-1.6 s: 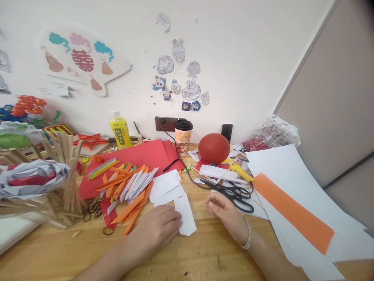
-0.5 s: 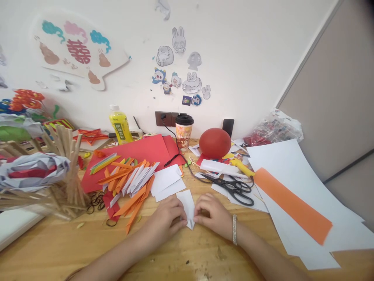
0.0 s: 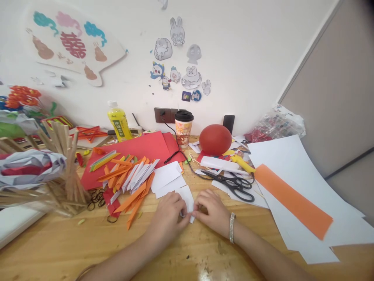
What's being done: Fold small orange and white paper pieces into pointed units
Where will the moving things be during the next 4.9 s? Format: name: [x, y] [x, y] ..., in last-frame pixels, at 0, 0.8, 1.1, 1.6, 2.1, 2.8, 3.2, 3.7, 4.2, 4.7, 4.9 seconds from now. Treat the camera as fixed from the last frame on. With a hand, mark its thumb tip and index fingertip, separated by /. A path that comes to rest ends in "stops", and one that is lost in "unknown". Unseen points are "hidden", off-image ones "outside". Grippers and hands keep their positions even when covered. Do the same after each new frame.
small white paper piece: [186, 202] [186, 200] [187, 202] [186, 201] [191, 212] [190, 211] [189, 210] [189, 208] [190, 205] stops
left hand: [188, 212]/[184, 218] [187, 209]/[183, 215] [187, 209]/[183, 215] [183, 207]/[179, 208] [177, 227]/[190, 226] [188, 224]/[189, 228] [187, 217]/[188, 222] [185, 216]/[185, 222] [186, 214]/[184, 220] stops
right hand: [191, 213]/[196, 213] [190, 221]/[194, 211] [197, 209]/[194, 208] [191, 221]/[192, 207] [208, 200]/[207, 193] [194, 224]/[195, 225] [195, 222]/[196, 221] [195, 217]/[196, 218] [196, 212]/[197, 216] [194, 218]/[195, 214] [193, 219]/[194, 213]

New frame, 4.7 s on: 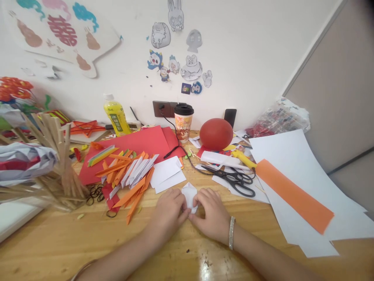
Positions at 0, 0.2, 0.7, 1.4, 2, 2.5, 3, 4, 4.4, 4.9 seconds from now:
left hand: [187, 209]/[185, 212] [187, 208]/[184, 212] [187, 208]/[184, 213] [180, 200]/[184, 199] [180, 198]/[178, 204] [179, 193]/[178, 200] [180, 200]/[186, 200] [180, 203]/[180, 183] [178, 200]/[179, 202] [179, 200]/[177, 207]
right hand: [194, 212]/[195, 209] [193, 213]/[194, 208] [198, 207]/[195, 202] [204, 209]/[199, 198] [199, 201]/[201, 204] [199, 198]/[201, 202] [201, 199]/[203, 197] [197, 206]/[189, 201] [197, 202]/[196, 201] [198, 202]/[200, 206]

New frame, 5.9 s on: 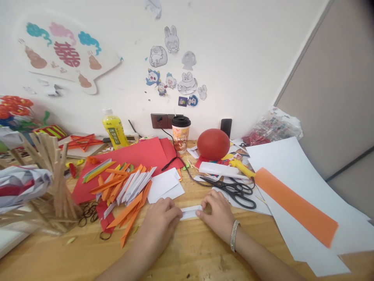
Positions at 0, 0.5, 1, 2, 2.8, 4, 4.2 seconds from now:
small white paper piece: [190, 212] [188, 212] [188, 215] [194, 213] [187, 216] [143, 183] [143, 183]
left hand: [176, 215]/[179, 218] [179, 217]/[185, 215] [178, 214]/[177, 223] [188, 251]/[192, 218] [172, 218]/[176, 223] [155, 198]/[163, 191] [154, 201]/[165, 195]
right hand: [200, 211]/[204, 210] [197, 212]/[195, 213] [199, 210]/[201, 214] [202, 208]/[204, 208] [199, 214]/[197, 214] stops

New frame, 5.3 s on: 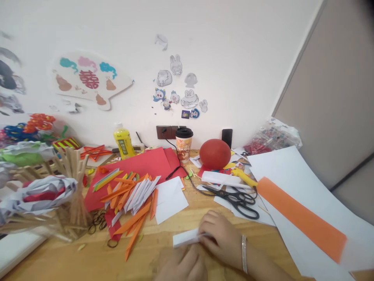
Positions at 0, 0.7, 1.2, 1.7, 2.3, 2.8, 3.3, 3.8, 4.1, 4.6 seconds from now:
small white paper piece: [188, 238] [188, 234] [188, 233] [192, 233] [192, 232] [194, 234] [190, 231] [192, 230] [191, 226] [191, 223]
left hand: [197, 261]/[199, 263] outside/[204, 251] outside/[205, 251] outside/[202, 252] [173, 262]/[179, 253] [188, 236]/[193, 233] [189, 242]/[195, 238] [192, 244]/[192, 251] [189, 239]/[189, 247] [191, 236]/[189, 240]
right hand: [201, 236]/[201, 240] [200, 229]/[197, 230] [200, 227]/[197, 229] [202, 231]/[200, 226] [212, 230]/[206, 224] [201, 233]/[198, 233] [200, 239]/[199, 248] [197, 247]/[200, 245] [197, 241]/[201, 240] [197, 237]/[201, 235]

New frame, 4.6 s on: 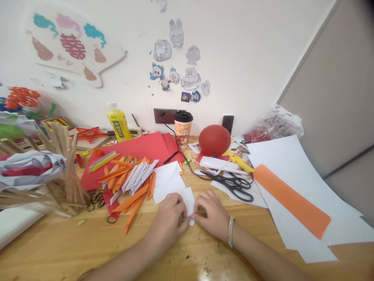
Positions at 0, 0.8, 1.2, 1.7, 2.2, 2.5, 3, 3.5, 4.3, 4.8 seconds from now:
small white paper piece: [188, 204] [188, 203] [189, 203] [193, 196] [195, 194] [200, 208] [188, 197] [191, 206] stops
left hand: [187, 215]/[185, 219] [186, 212]/[184, 214] [186, 212]/[184, 214] [177, 208]/[185, 199] [176, 206]/[189, 200] [180, 211]/[189, 195] [179, 213]/[190, 201] [182, 214]/[188, 216] [189, 224]/[190, 227] [189, 220]/[187, 224]
right hand: [192, 216]/[196, 214] [193, 217]/[194, 211] [191, 220]/[194, 208] [206, 208]/[203, 197] [213, 198]/[205, 194] [214, 200]/[204, 200] [208, 206]/[194, 191] [197, 212]/[196, 217] [196, 223]/[197, 221] [197, 224]/[198, 222]

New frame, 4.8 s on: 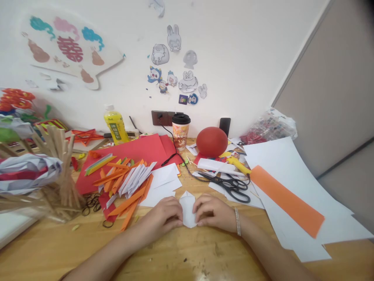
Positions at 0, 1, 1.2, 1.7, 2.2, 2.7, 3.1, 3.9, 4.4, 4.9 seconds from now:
small white paper piece: [188, 209] [188, 204] [188, 204] [189, 202] [189, 203] [188, 203] [190, 200] [191, 208] [188, 207] [188, 205]
left hand: [186, 222]/[184, 226] [186, 213]/[187, 216] [186, 212]/[187, 216] [186, 211]/[184, 214] [186, 212]/[184, 214] [185, 210]/[182, 207] [189, 213]/[188, 213] [181, 219]/[181, 226] [179, 212]/[177, 219] [177, 209]/[176, 217]
right hand: [195, 227]/[196, 225] [193, 214]/[194, 214] [194, 213]/[195, 214] [191, 215]/[194, 210] [194, 213]/[193, 207] [196, 210]/[192, 207] [196, 209]/[192, 207] [203, 198]/[195, 200] [196, 218]/[199, 215] [196, 210]/[198, 212]

